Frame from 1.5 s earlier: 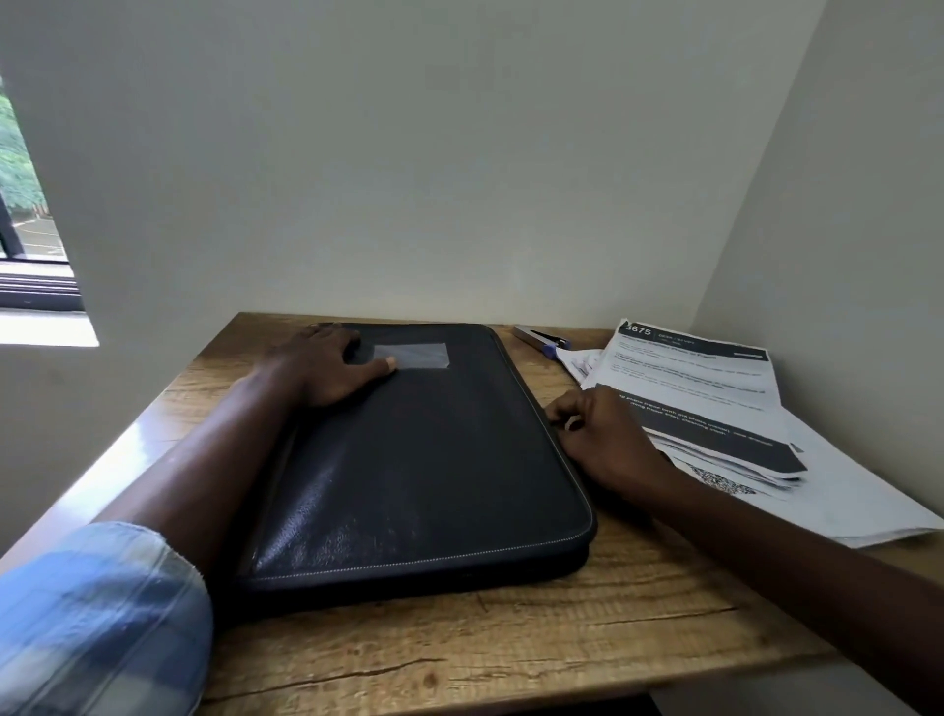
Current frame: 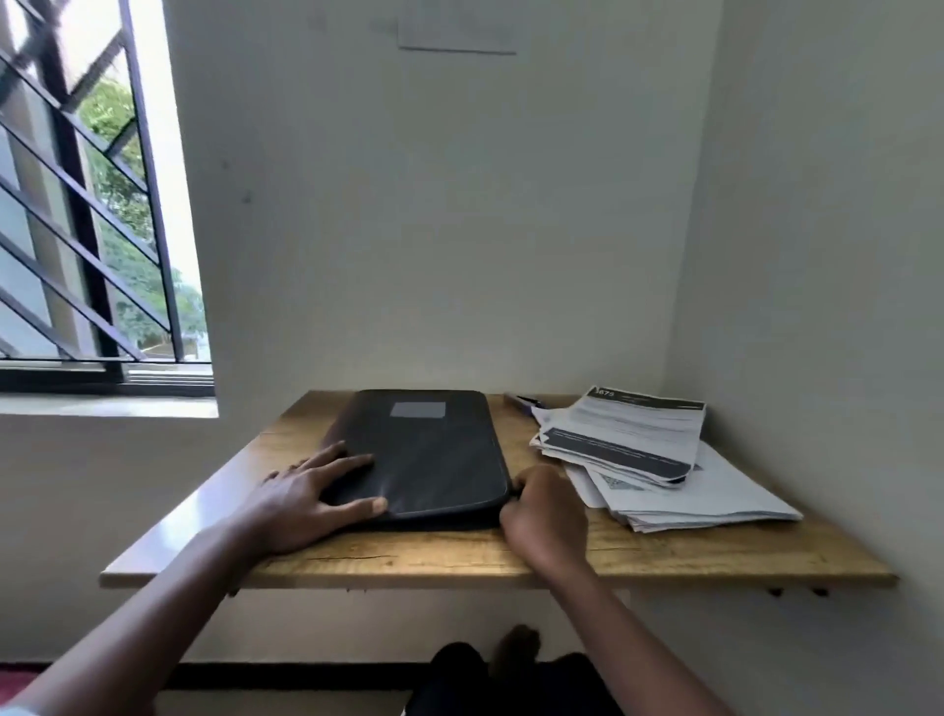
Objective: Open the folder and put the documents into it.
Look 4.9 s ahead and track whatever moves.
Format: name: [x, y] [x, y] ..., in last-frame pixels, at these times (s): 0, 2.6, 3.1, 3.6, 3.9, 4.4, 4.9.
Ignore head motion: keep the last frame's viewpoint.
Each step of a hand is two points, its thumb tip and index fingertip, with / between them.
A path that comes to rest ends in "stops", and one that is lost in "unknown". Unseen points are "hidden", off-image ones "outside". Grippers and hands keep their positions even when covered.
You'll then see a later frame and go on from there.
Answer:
black zip folder with clear sleeves: [420, 455] [430, 439] [384, 433] [377, 448] stops
right hand: [518, 498]/[510, 495] [310, 533]/[339, 525] [400, 493]/[405, 492] [404, 491]/[411, 490] [406, 490]/[413, 489] [455, 454]/[459, 460] [564, 384]/[566, 390]

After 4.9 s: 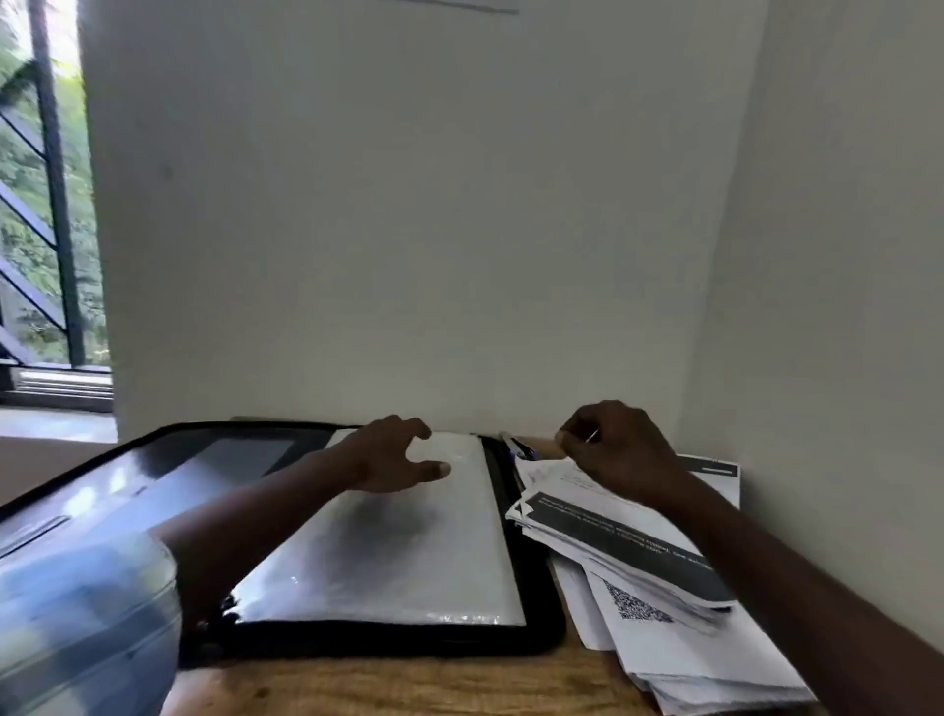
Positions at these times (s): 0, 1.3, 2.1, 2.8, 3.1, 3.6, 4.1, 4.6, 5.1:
printed sheets with dark bands, numbered 3675: [634, 524] [606, 524] [591, 369] [522, 322] [459, 306] [474, 335] [476, 336] [471, 352] [476, 301]
left hand: [454, 467]/[427, 433] [525, 506]/[542, 495] [490, 456]/[509, 422] [448, 357]/[471, 412] [410, 396]/[416, 394] [392, 368]/[395, 381] [393, 395]/[398, 401] [395, 460]/[392, 456] [377, 452]/[390, 453]
right hand: [558, 439]/[560, 447] [608, 434]/[609, 439] [630, 409]/[629, 396] [580, 355]/[580, 347] [522, 336]/[524, 332] [531, 370]/[543, 362] [525, 370]/[527, 356] [509, 389]/[511, 385] [517, 345]/[522, 333]

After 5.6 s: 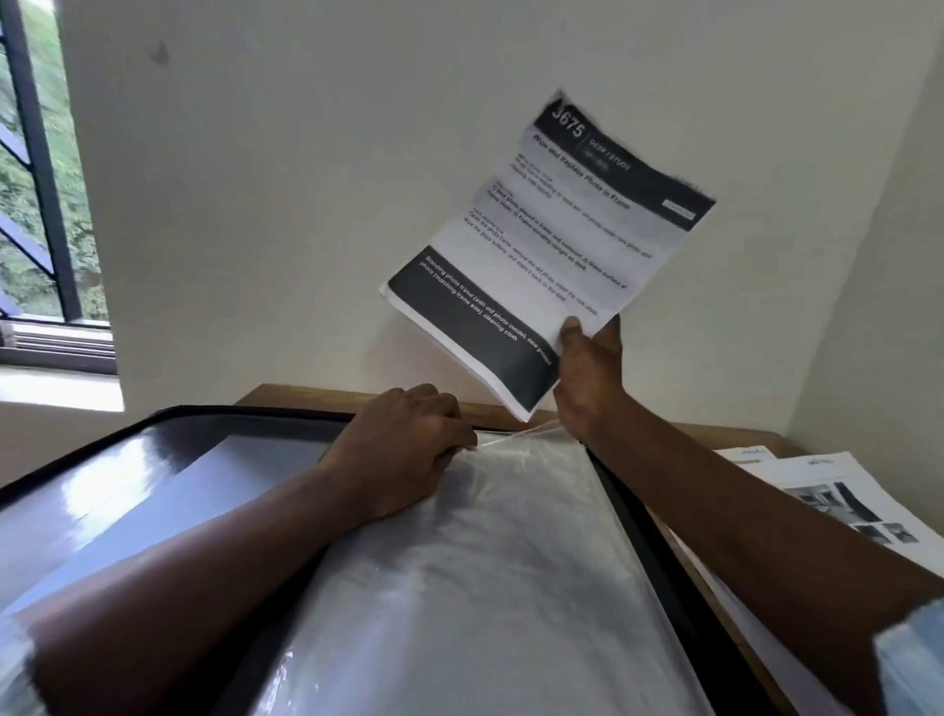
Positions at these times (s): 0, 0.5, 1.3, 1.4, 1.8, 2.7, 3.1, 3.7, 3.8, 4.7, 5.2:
printed sheets with dark bands, numbered 3675: [546, 254] [484, 305] [502, 325] [501, 325] [497, 337] [481, 368] [480, 376] [509, 389] [517, 390] [490, 448] [478, 448]
left hand: [453, 445]/[473, 447] [457, 442]/[465, 438] [407, 437]/[417, 438] [404, 422]/[411, 425] [400, 423]/[407, 422] [398, 420]/[401, 420] [442, 408]/[432, 413] [515, 408]/[499, 418] [520, 404]/[501, 412] [495, 419]/[485, 419] [444, 427]/[444, 416]
right hand: [570, 320]/[589, 292] [526, 355]/[521, 322] [561, 371]/[540, 339] [562, 371]/[538, 339] [552, 370]/[541, 369] [538, 403]/[538, 407] [533, 398]/[533, 409] [538, 417]/[537, 412] [538, 411]/[541, 414] [541, 404]/[536, 393] [546, 400]/[538, 383]

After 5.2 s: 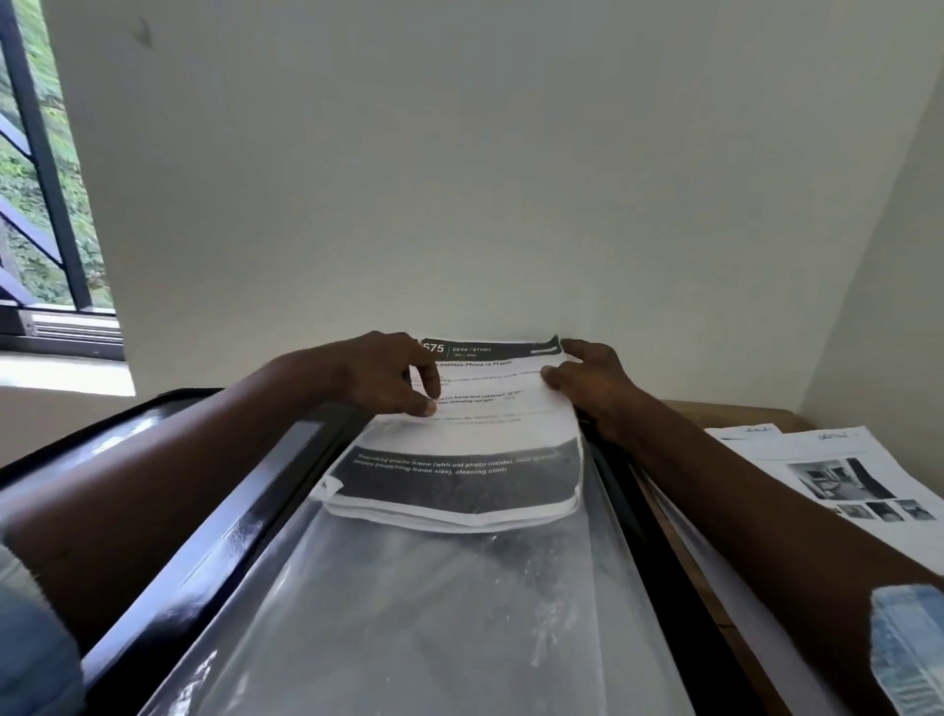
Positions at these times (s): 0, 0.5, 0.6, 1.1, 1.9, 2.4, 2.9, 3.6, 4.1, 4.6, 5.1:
printed sheets with dark bands, numbered 3675: [472, 428] [472, 444] [474, 445] [489, 454] [487, 446] [494, 474] [485, 470] [451, 489] [453, 498] [462, 492] [460, 472]
left hand: [435, 407]/[435, 396] [422, 393]/[418, 399] [424, 398]/[420, 403] [406, 402]/[418, 407] [398, 400]/[391, 398] [390, 396]/[392, 397] [429, 401]/[413, 404] [606, 434]/[521, 457] [573, 531]/[632, 535] [592, 570]/[617, 567] [585, 425]/[594, 401]
right hand: [541, 378]/[533, 361] [545, 392]/[553, 368] [530, 361]/[538, 335] [443, 365]/[460, 379] [454, 342]/[436, 350] [425, 372]/[443, 396] [452, 365]/[452, 375] [559, 403]/[561, 371] [554, 405]/[552, 376] [537, 395]/[551, 374] [542, 374]/[556, 351]

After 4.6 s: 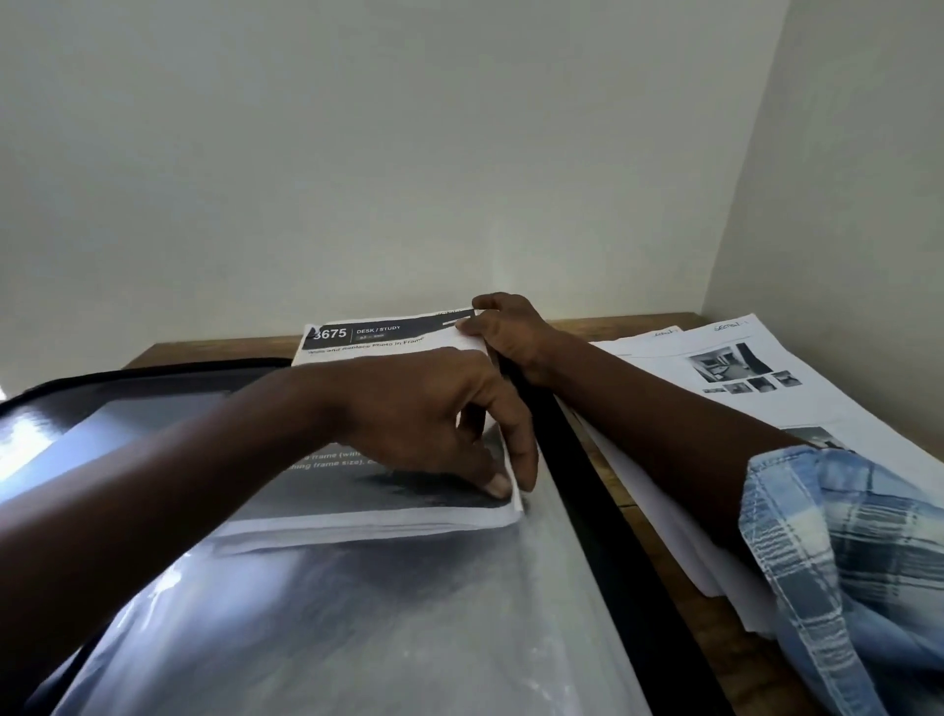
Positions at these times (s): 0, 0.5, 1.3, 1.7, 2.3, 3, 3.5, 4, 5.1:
printed sheets with dark bands, numbered 3675: [383, 435] [389, 419] [377, 420] [358, 457] [337, 501] [327, 551] [55, 444] [76, 530] [119, 437]
printed sheets with photos and QR code: [745, 413] [745, 413] [745, 413] [745, 413] [745, 413] [745, 413] [745, 413] [745, 413] [702, 455]
left hand: [505, 482]/[527, 475] [489, 348]/[496, 323] [391, 300]/[419, 307] [405, 328]/[436, 334] [442, 324]/[427, 333] [467, 410]/[417, 271] outside outside [644, 362]/[593, 345]
right hand: [454, 329]/[468, 308] [455, 307]/[469, 283] [467, 341]/[472, 325] [464, 320]/[484, 304] [453, 338]/[469, 327] [488, 237]/[456, 322] [158, 663]/[196, 525] [194, 630]/[213, 502] [738, 419]/[736, 393]

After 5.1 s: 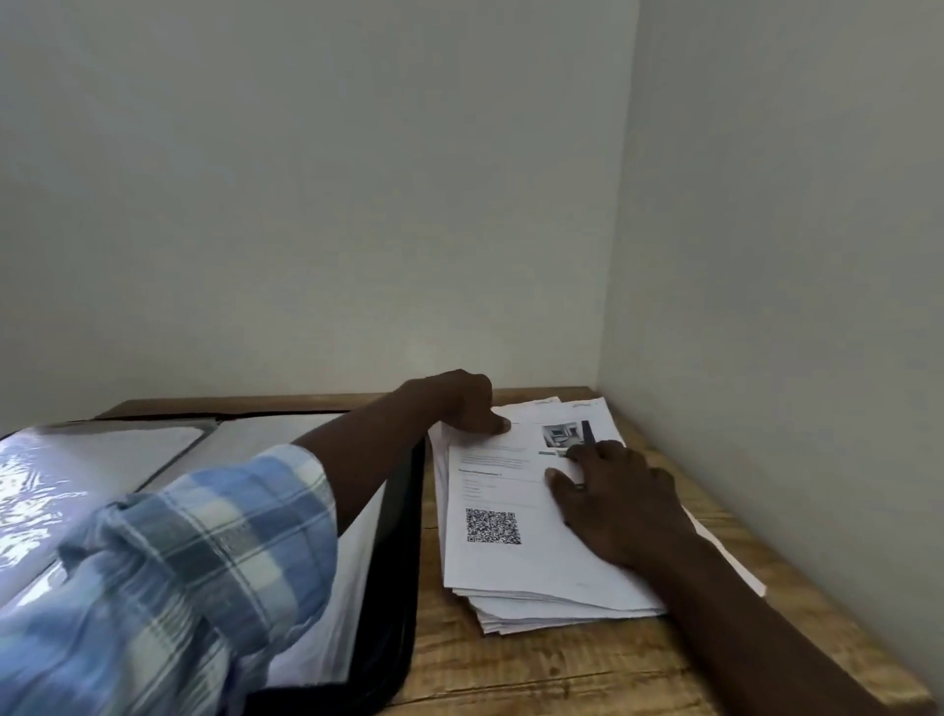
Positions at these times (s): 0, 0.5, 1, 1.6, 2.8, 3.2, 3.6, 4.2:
printed sheets with photos and QR code: [546, 502] [545, 477] [533, 333] [469, 302] [58, 323] [181, 281] [223, 292] [225, 299]
left hand: [508, 423]/[479, 410] [479, 365]/[493, 360] [443, 269]/[417, 244] [388, 355]/[410, 332] [86, 434]/[82, 401] [181, 361]/[178, 348] [235, 396]/[241, 372] [242, 400]/[254, 377]
right hand: [550, 468]/[568, 450] [581, 436]/[627, 393] [623, 355]/[613, 379] [552, 327]/[560, 328] [243, 462]/[240, 472] [298, 446]/[322, 446] [321, 432]/[309, 429] [317, 420]/[313, 414]

